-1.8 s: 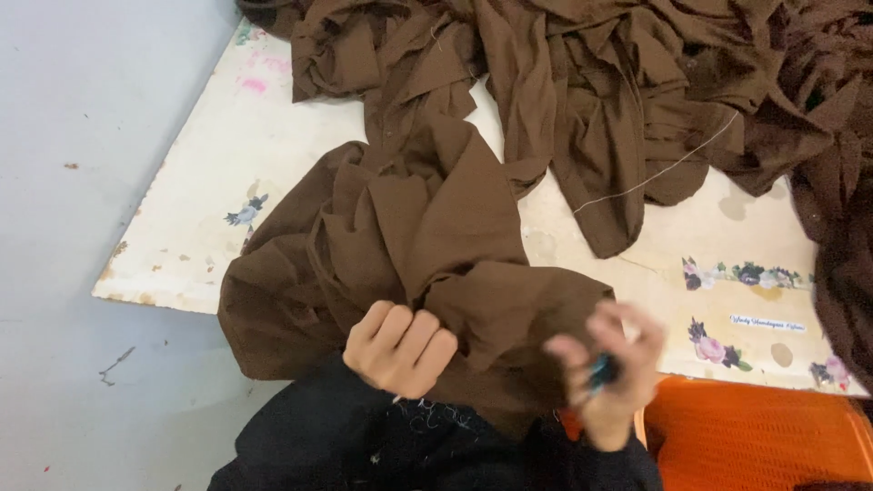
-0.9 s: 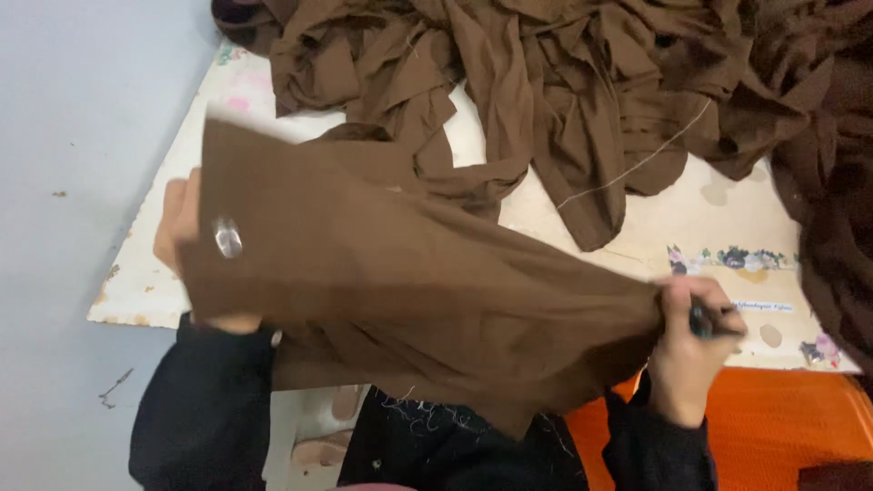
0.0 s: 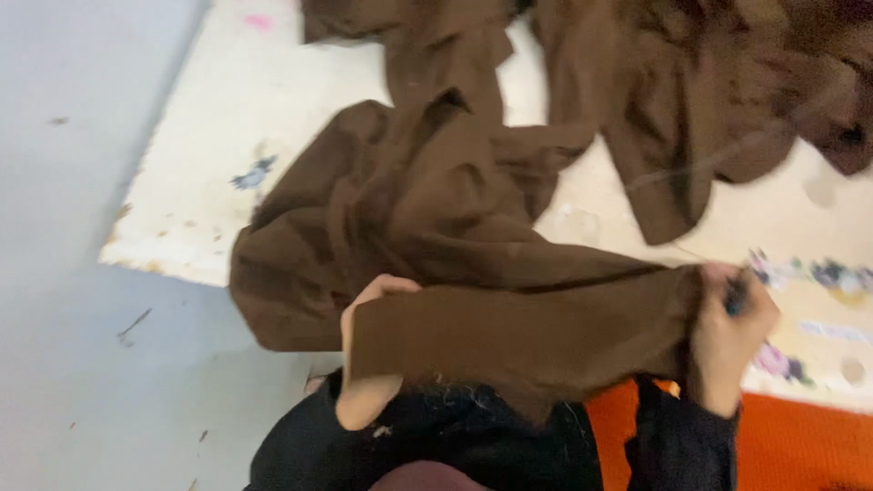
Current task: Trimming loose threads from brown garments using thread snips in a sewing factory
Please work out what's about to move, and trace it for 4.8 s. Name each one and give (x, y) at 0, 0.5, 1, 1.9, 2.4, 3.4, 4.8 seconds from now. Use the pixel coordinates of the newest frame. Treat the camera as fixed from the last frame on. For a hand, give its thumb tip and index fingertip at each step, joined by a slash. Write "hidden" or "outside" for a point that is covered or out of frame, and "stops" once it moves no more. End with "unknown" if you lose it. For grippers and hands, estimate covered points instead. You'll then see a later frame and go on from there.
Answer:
brown button-up shirt: (436, 273) (438, 259) (438, 263) (407, 301) (406, 297) (421, 286) (477, 232)
black and teal thread snips: (737, 293) (717, 282) (710, 278) outside (586, 410) (590, 409) (614, 298)
left hand: (430, 318)/(432, 312) (412, 336)/(410, 348) (399, 325)/(408, 321) (465, 405)/(502, 372) (449, 379)/(492, 360) (494, 409)/(523, 377) (381, 250)/(368, 208)
right hand: (716, 273)/(703, 275) (699, 263)/(695, 256) (693, 261)/(693, 255) outside/(578, 490) (561, 404)/(602, 387) (554, 434)/(617, 359) (620, 291)/(585, 253)

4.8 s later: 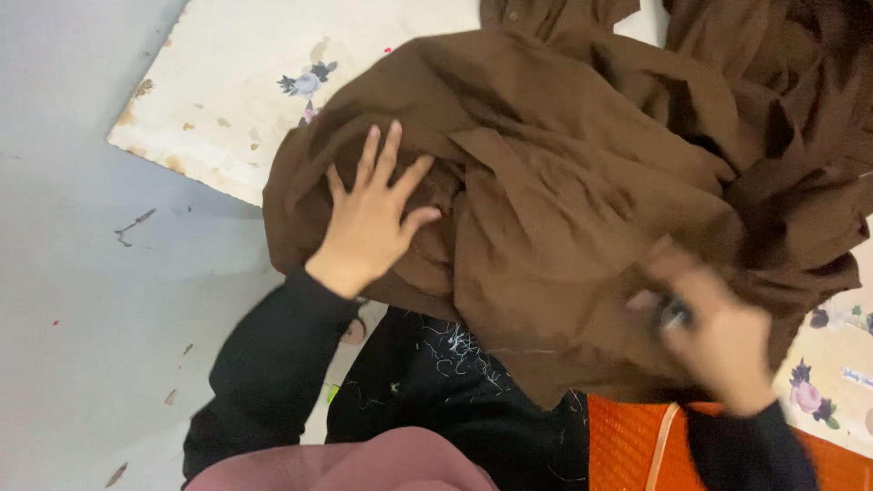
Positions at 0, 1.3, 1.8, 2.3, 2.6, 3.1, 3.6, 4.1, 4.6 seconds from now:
brown button-up shirt: (546, 211) (541, 205) (553, 234) (563, 250) (568, 247) (585, 244) (599, 256) stops
black and teal thread snips: (672, 314) hidden (646, 337) (764, 336) (748, 349) (728, 348) (654, 378) (576, 352) (649, 361)
left hand: (438, 209)/(430, 157) (451, 315)/(469, 316) (465, 345)/(464, 364) (494, 404)/(474, 385) (591, 378)/(562, 325) (580, 355)/(578, 362) (550, 334)/(541, 342) (555, 344)/(541, 350) (386, 349)/(352, 358)

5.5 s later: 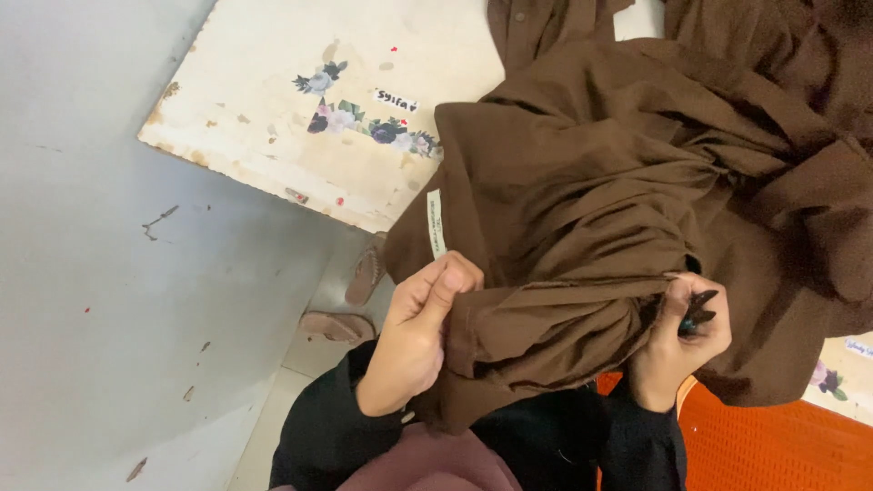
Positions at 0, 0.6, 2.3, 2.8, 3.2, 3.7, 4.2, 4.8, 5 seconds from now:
brown button-up shirt: (614, 232) (623, 237) (580, 266) (665, 328) (782, 86) (637, 218) (605, 222) (588, 210) (594, 213)
black and teal thread snips: (696, 314) (703, 403) (723, 349) (709, 358) (697, 366) (679, 378) (535, 396) (668, 273) (673, 235)
left hand: (452, 271)/(454, 307) (489, 292)/(492, 323) (441, 326)/(461, 258) (458, 147)/(512, 92) (409, 74)/(473, 5) (527, 246)/(525, 196) (503, 80)/(496, 107) (515, 210)/(533, 188) (514, 202)/(517, 174)
right hand: (686, 284)/(671, 293) (674, 355)/(682, 334) (721, 350)/(699, 321) unknown

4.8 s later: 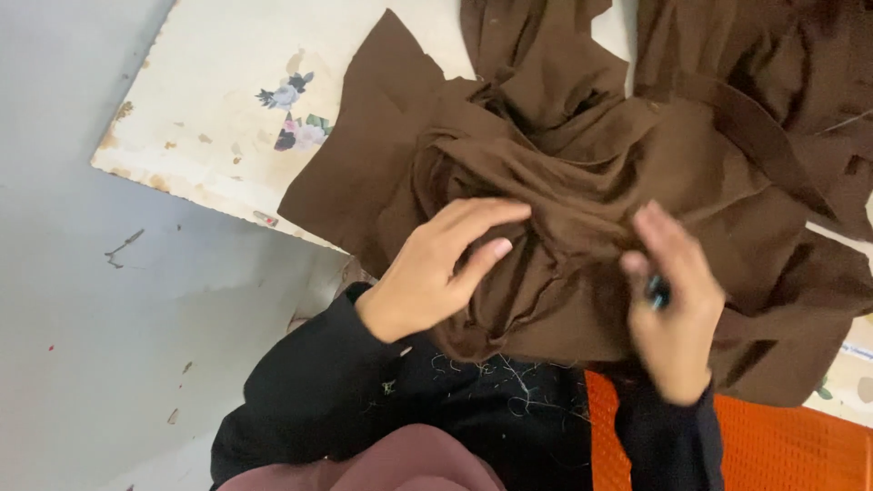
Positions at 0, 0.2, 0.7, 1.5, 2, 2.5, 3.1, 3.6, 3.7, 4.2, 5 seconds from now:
brown button-up shirt: (573, 225) (579, 225) (580, 226) (601, 235) (602, 243) (598, 249) (504, 234) (488, 232) (502, 236) (520, 238) (512, 233)
black and teal thread snips: (657, 289) (661, 245) (675, 258) (594, 331) (613, 335) (685, 307) (735, 350) (657, 331) (710, 337) (793, 254) (745, 265)
left hand: (496, 235)/(514, 209) (495, 221)/(498, 189) (586, 270)/(550, 280) (533, 324)/(529, 347) (534, 464)/(545, 472) (457, 312)/(451, 320) (262, 274)/(244, 291) (398, 307)/(408, 283) (398, 293)/(421, 287) (386, 261)/(405, 253) (475, 393)/(469, 382)
right hand: (628, 260)/(630, 224) (644, 226)/(640, 204) (653, 224)/(647, 215) (566, 331)/(582, 311) (580, 332)/(611, 309) (661, 284)/(657, 295) (720, 320)/(733, 295) (642, 314)/(667, 273) (683, 303)/(698, 278) (761, 210)/(771, 184) (724, 230)/(719, 221)

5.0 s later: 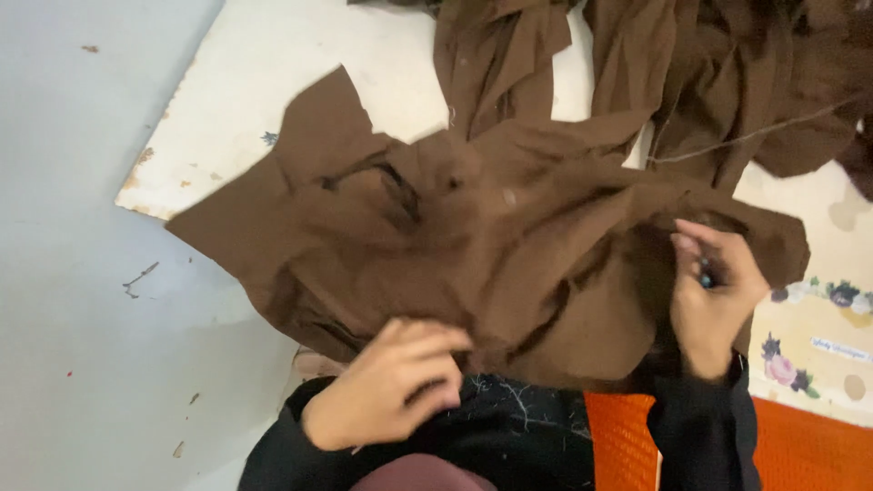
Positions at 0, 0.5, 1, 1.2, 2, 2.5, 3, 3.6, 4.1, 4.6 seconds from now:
brown button-up shirt: (484, 245) (504, 258) (506, 276) (512, 282) (522, 292) (528, 271) (506, 285) (494, 283) (493, 286) (507, 283)
black and teal thread snips: (707, 269) (549, 208) (717, 245) (747, 248) (719, 289) (555, 362) (564, 373) (552, 363) (497, 361) (579, 371)
left hand: (454, 394)/(450, 385) (457, 236)/(461, 186) (327, 289)/(352, 275) (299, 308)/(329, 311) (447, 309)/(446, 342) (418, 366)/(401, 390) (468, 353)/(460, 329) (454, 361)/(461, 365) (464, 370)/(466, 356) (379, 394)/(360, 292)
right hand: (685, 238)/(679, 230) (553, 196)/(529, 183) (749, 194)/(705, 194) (758, 209)/(740, 213) (682, 241)/(680, 245) (528, 316)/(533, 314) (530, 379)/(512, 340) (529, 395)/(525, 340) (498, 361)/(502, 350) (541, 365)/(537, 367)

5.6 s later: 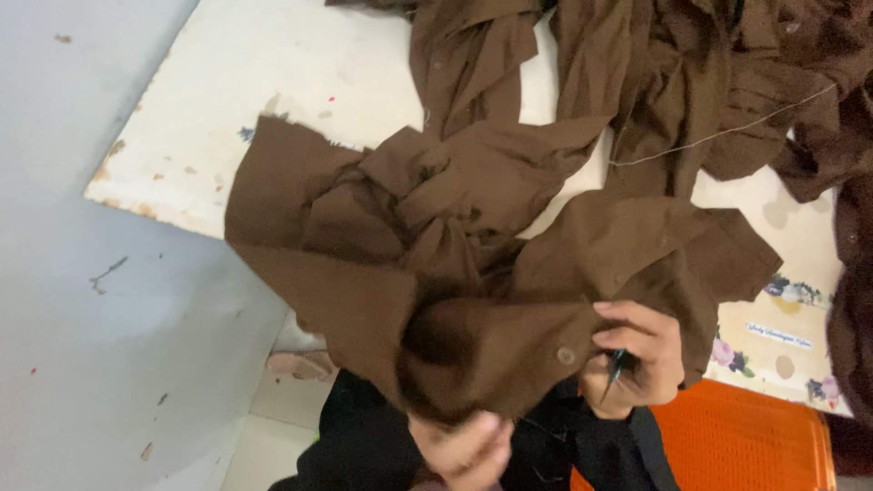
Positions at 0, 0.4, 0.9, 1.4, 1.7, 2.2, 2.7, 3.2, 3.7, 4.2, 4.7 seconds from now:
brown button-up shirt: (477, 273) (507, 258) (531, 248) (540, 251) (551, 243) (547, 245) (542, 240) (548, 214) (626, 171) (589, 103) (656, 127)
black and teal thread snips: (617, 368) (630, 360) (626, 363) (649, 329) (611, 310) (619, 309) (610, 286) (641, 262) (735, 168) (851, 99) (837, 75)
left hand: (484, 414)/(507, 422) (522, 311)/(497, 298) (561, 289)/(545, 310) (567, 283)/(560, 317) (575, 288)/(566, 314) (576, 283)/(566, 312) (580, 272)/(569, 305) (596, 223)/(579, 262) outside (746, 90)/(756, 135) (711, 13)/(635, 62)
right hand: (597, 355)/(603, 336) (621, 304)/(612, 324) (625, 319)/(611, 320) (621, 349)/(618, 289) (597, 313)/(607, 288) (604, 311)/(616, 289) (601, 287)/(616, 274) (610, 261)/(645, 230) (747, 134)/(738, 127) (862, 28)/(858, 28) (758, 90)/(814, 27)

